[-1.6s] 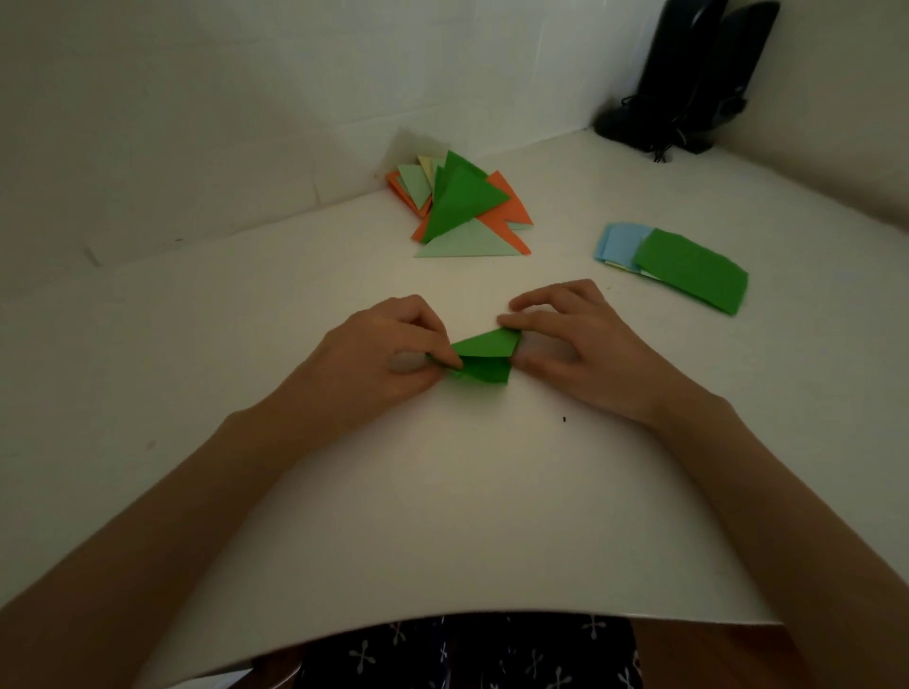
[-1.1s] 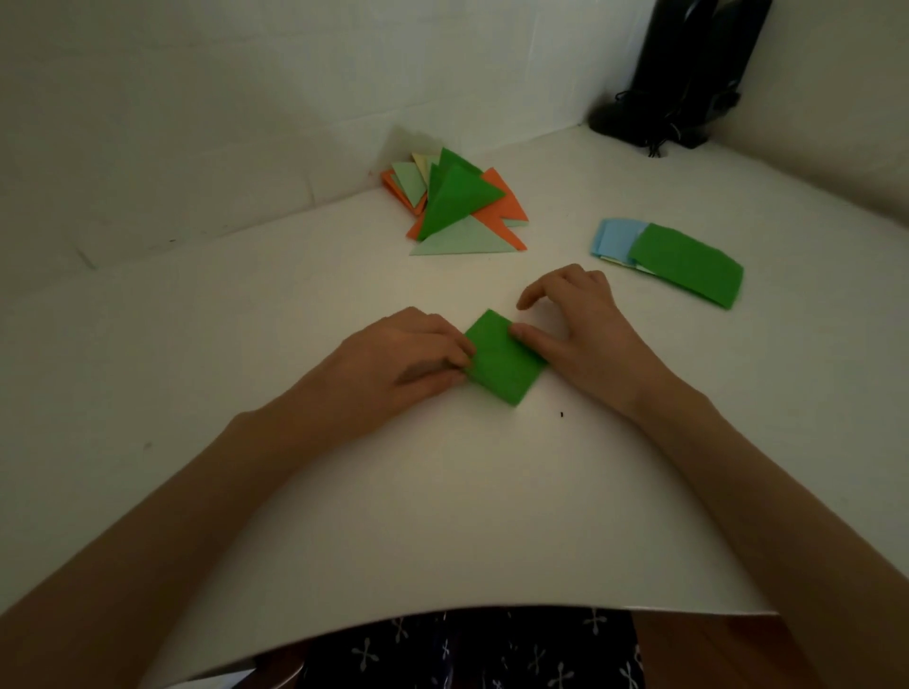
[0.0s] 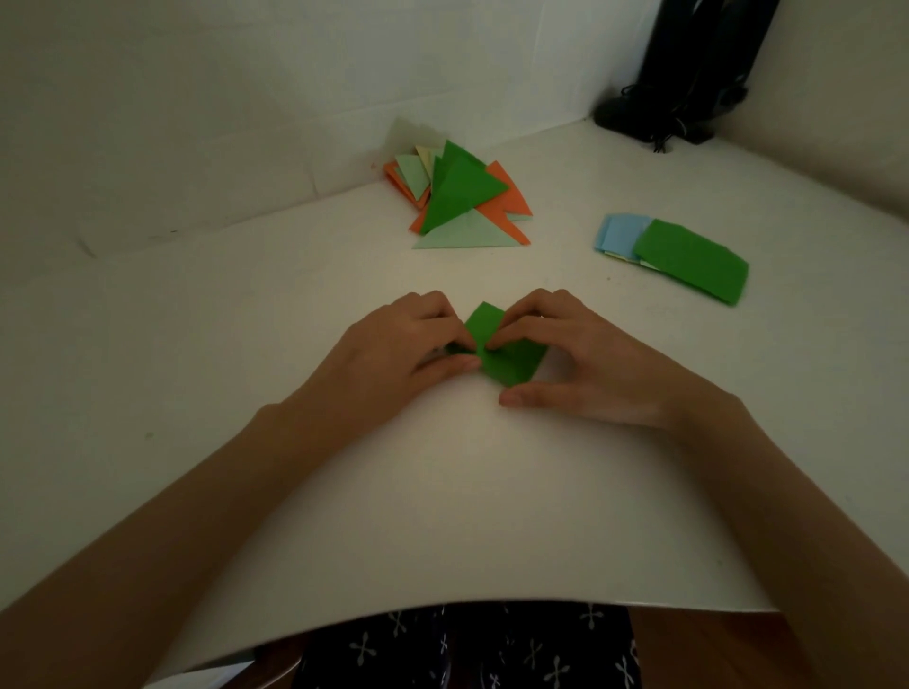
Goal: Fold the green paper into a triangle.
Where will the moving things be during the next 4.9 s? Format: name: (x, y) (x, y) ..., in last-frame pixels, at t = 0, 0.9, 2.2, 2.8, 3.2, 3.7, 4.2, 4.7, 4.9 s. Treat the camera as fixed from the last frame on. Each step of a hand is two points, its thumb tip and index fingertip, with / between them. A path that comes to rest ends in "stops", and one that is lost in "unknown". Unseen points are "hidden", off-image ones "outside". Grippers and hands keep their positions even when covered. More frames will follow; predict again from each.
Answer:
green paper: (504, 345) (493, 330) (491, 332) (465, 249) (462, 234) (448, 226) stops
green paper: (693, 260) (693, 260) (693, 260) (687, 252) (677, 260) (475, 318) (464, 273) (482, 273) (484, 279)
left hand: (482, 354)/(472, 347) (458, 338)/(456, 338) (462, 400)/(448, 364) (473, 301)/(433, 284) (457, 281)/(424, 253) (446, 296)/(457, 274) (445, 306)/(434, 241) (476, 296)/(474, 277) (498, 322)/(480, 291)
right hand: (491, 398)/(482, 340) (493, 314)/(520, 304) (478, 357)/(461, 332) (659, 280)/(696, 246) (697, 276)/(693, 283) (515, 329)/(504, 312) (483, 317)/(466, 310) (503, 292)/(498, 305) (497, 299)/(500, 311)

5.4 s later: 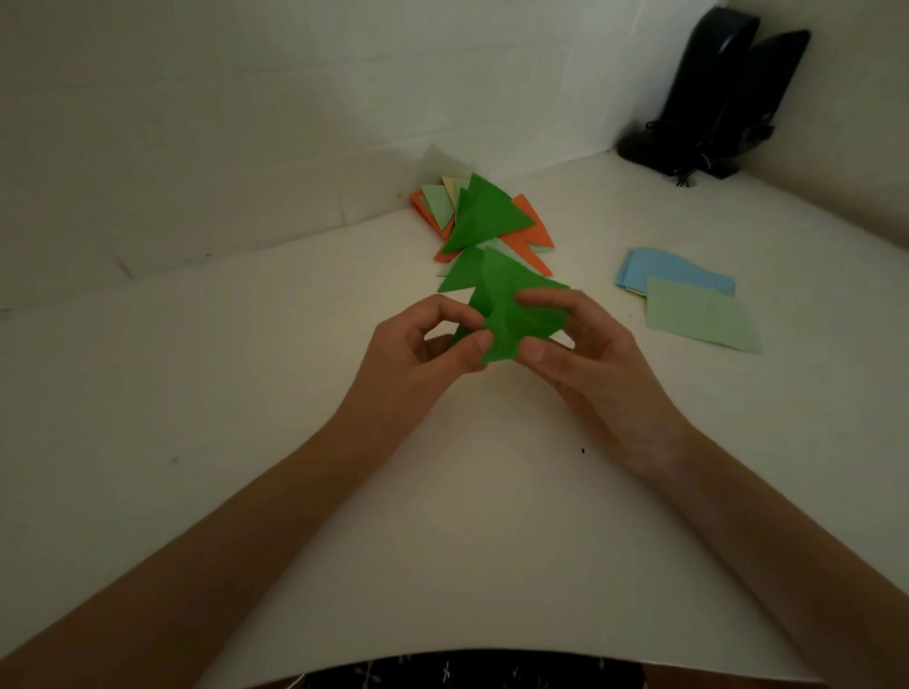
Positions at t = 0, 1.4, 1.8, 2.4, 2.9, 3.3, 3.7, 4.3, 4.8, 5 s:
green paper: (508, 308) (523, 348) (535, 372) (545, 344) (547, 347) (547, 346) (542, 372) (533, 387) (568, 398) (575, 400)
left hand: (486, 340)/(485, 332) (486, 343)/(496, 293) (494, 349)/(506, 309) (476, 335)/(481, 313) (483, 327)/(486, 319) (475, 329)/(491, 317) (478, 356)/(473, 354) (489, 406)/(490, 400) (490, 410)/(490, 394) (515, 413)/(511, 390)
right hand: (519, 353)/(517, 303) (540, 334)/(534, 309) (529, 340)/(528, 337) (549, 316)/(550, 310) (551, 317)/(556, 309) (552, 316)/(554, 312) (537, 336)/(542, 342) (522, 389)/(520, 372) (600, 421)/(588, 418) (601, 430)/(588, 419)

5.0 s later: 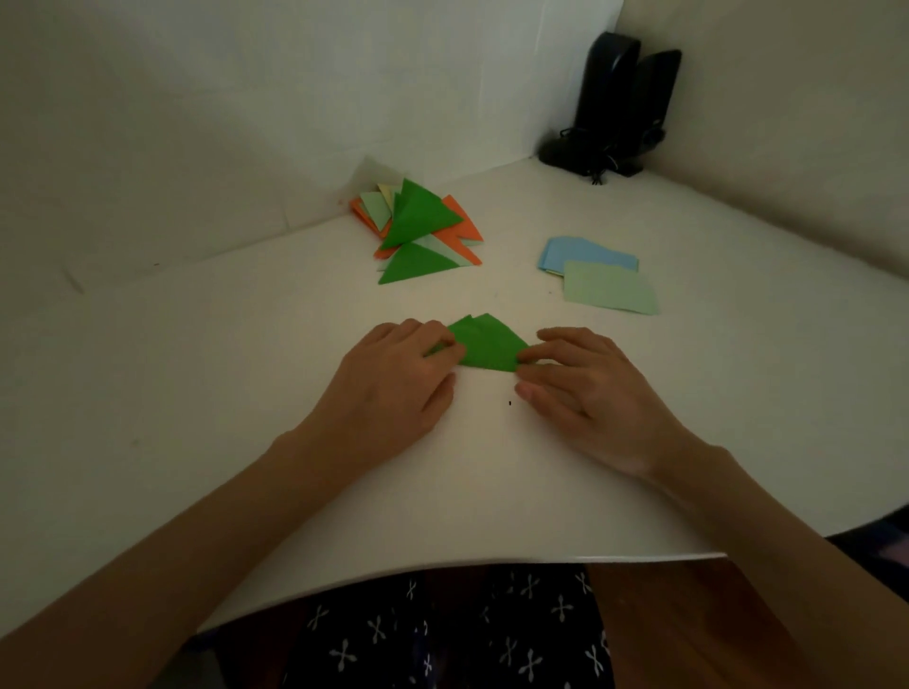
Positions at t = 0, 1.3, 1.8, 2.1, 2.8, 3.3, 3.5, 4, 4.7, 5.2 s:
left hand: (448, 374)/(447, 360) (449, 395)/(484, 383) (447, 393)/(483, 384) (446, 396)/(486, 375) (464, 390)/(484, 380) (460, 372)/(452, 379) (443, 366)/(441, 373) (441, 360)/(429, 366) (424, 361)/(439, 359) (412, 403)/(422, 379)
right hand: (520, 380)/(516, 379) (505, 358)/(505, 359) (494, 360)/(496, 358) (492, 358)/(496, 356) (511, 376)/(497, 360) (475, 377)/(476, 374) (489, 367)/(481, 361) (470, 345)/(494, 353) (492, 334)/(503, 318) (468, 391)/(452, 374)

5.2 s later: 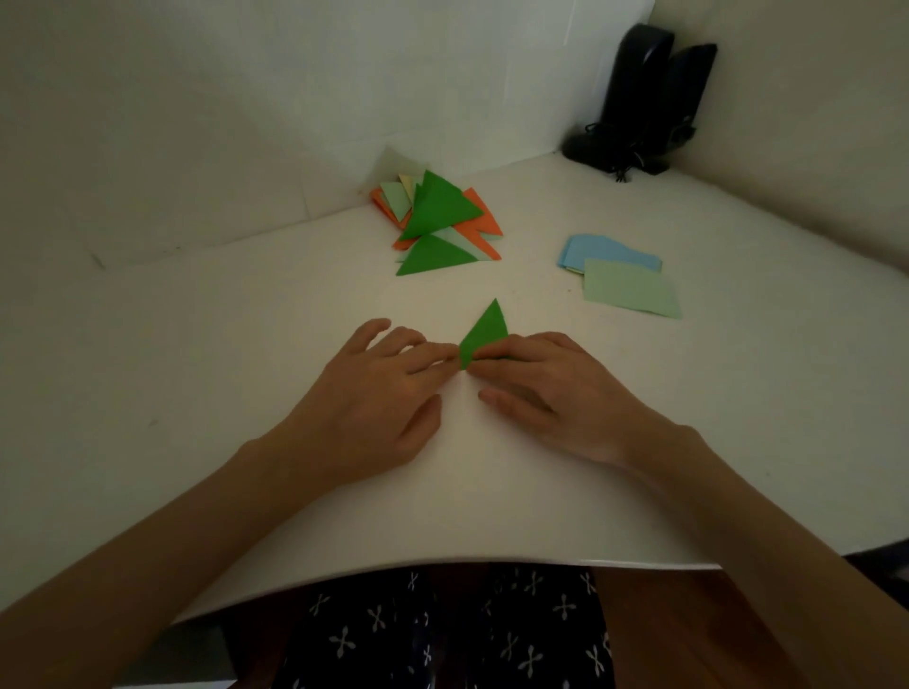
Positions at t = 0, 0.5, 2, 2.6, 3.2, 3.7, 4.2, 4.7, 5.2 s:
green paper: (486, 332) (487, 335) (451, 313) (441, 276) (437, 291) (445, 294) (454, 341) stops
left hand: (427, 397)/(437, 373) (441, 396)/(442, 376) (411, 307)/(427, 311) (410, 300)/(424, 296) (401, 305)/(412, 291) (412, 288)/(433, 311) (426, 338)/(410, 341) (424, 361)/(420, 368) (439, 390)/(431, 362)
right hand: (484, 387)/(468, 370) (493, 378)/(484, 358) (511, 252)/(493, 246) (449, 307)/(449, 304) (485, 305)/(452, 287) (452, 301)/(455, 301) (457, 328)/(465, 303) (479, 342)/(507, 337) (475, 394)/(467, 376)

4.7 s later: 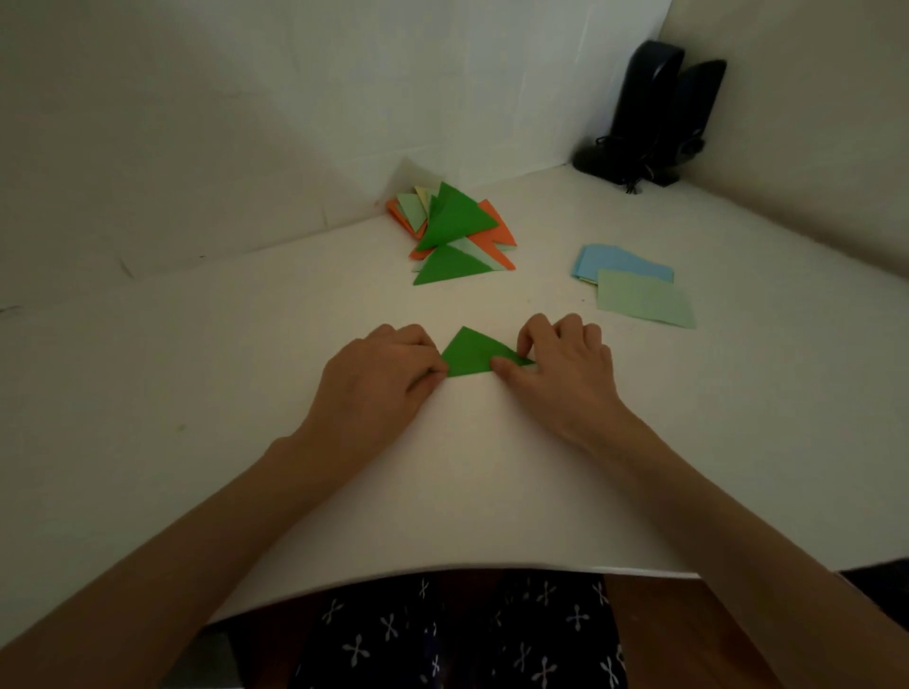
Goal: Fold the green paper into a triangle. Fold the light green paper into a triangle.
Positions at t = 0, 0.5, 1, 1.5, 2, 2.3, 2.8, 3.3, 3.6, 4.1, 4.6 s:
green paper: (476, 352) (476, 353) (462, 354) (456, 354) (474, 317) (457, 266) stops
light green paper: (645, 298) (645, 298) (645, 298) (645, 298) (645, 298) (636, 296) (585, 331) (531, 358) (531, 357) (517, 321) (474, 297)
left hand: (442, 368)/(437, 375) (458, 397)/(448, 369) (425, 404)/(427, 382) (423, 415)/(433, 384) (443, 375)/(427, 356) (466, 304)/(441, 287) (464, 309)/(448, 298) (507, 344)/(488, 324) (507, 340)/(494, 315) (492, 317)/(486, 311) (440, 336)/(460, 293)
right hand: (495, 350)/(522, 345) (493, 401)/(483, 384) (488, 389)/(489, 383) (466, 348)/(454, 321) (565, 333)/(564, 312) (617, 313)/(647, 281) (574, 343)/(576, 319) (506, 394)/(515, 341) (511, 392)/(515, 339) (512, 397)/(519, 312) (481, 326)/(481, 323)

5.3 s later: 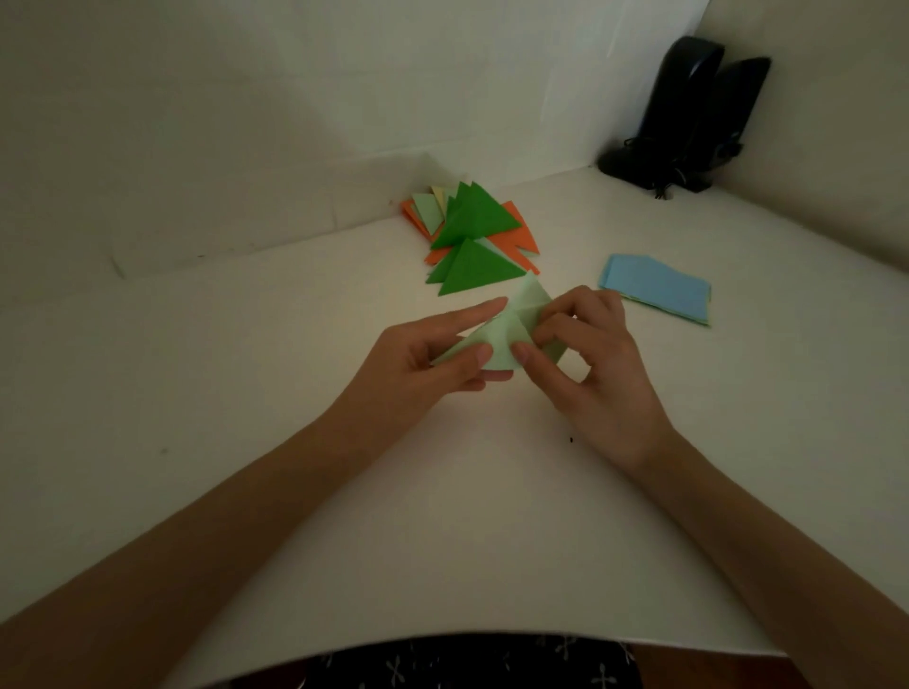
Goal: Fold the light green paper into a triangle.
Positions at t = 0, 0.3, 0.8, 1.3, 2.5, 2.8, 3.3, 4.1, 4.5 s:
light green paper: (508, 331) (510, 336) (525, 350) (523, 359) (541, 337) (540, 339) (533, 354) (520, 384) (541, 385)
left hand: (490, 352)/(507, 288) (490, 358)/(508, 291) (494, 361)/(518, 302) (492, 351)/(508, 326) (483, 345)/(481, 320) (480, 343)/(478, 321) (470, 342)/(479, 338) (477, 371)/(491, 367) (478, 374)/(493, 373)
right hand: (518, 338)/(528, 351) (516, 341)/(523, 339) (519, 348)/(516, 328) (523, 351)/(515, 331) (541, 322)/(545, 309) (542, 320)/(545, 311) (533, 336)/(541, 337) (514, 413)/(498, 394) (559, 421)/(546, 406)

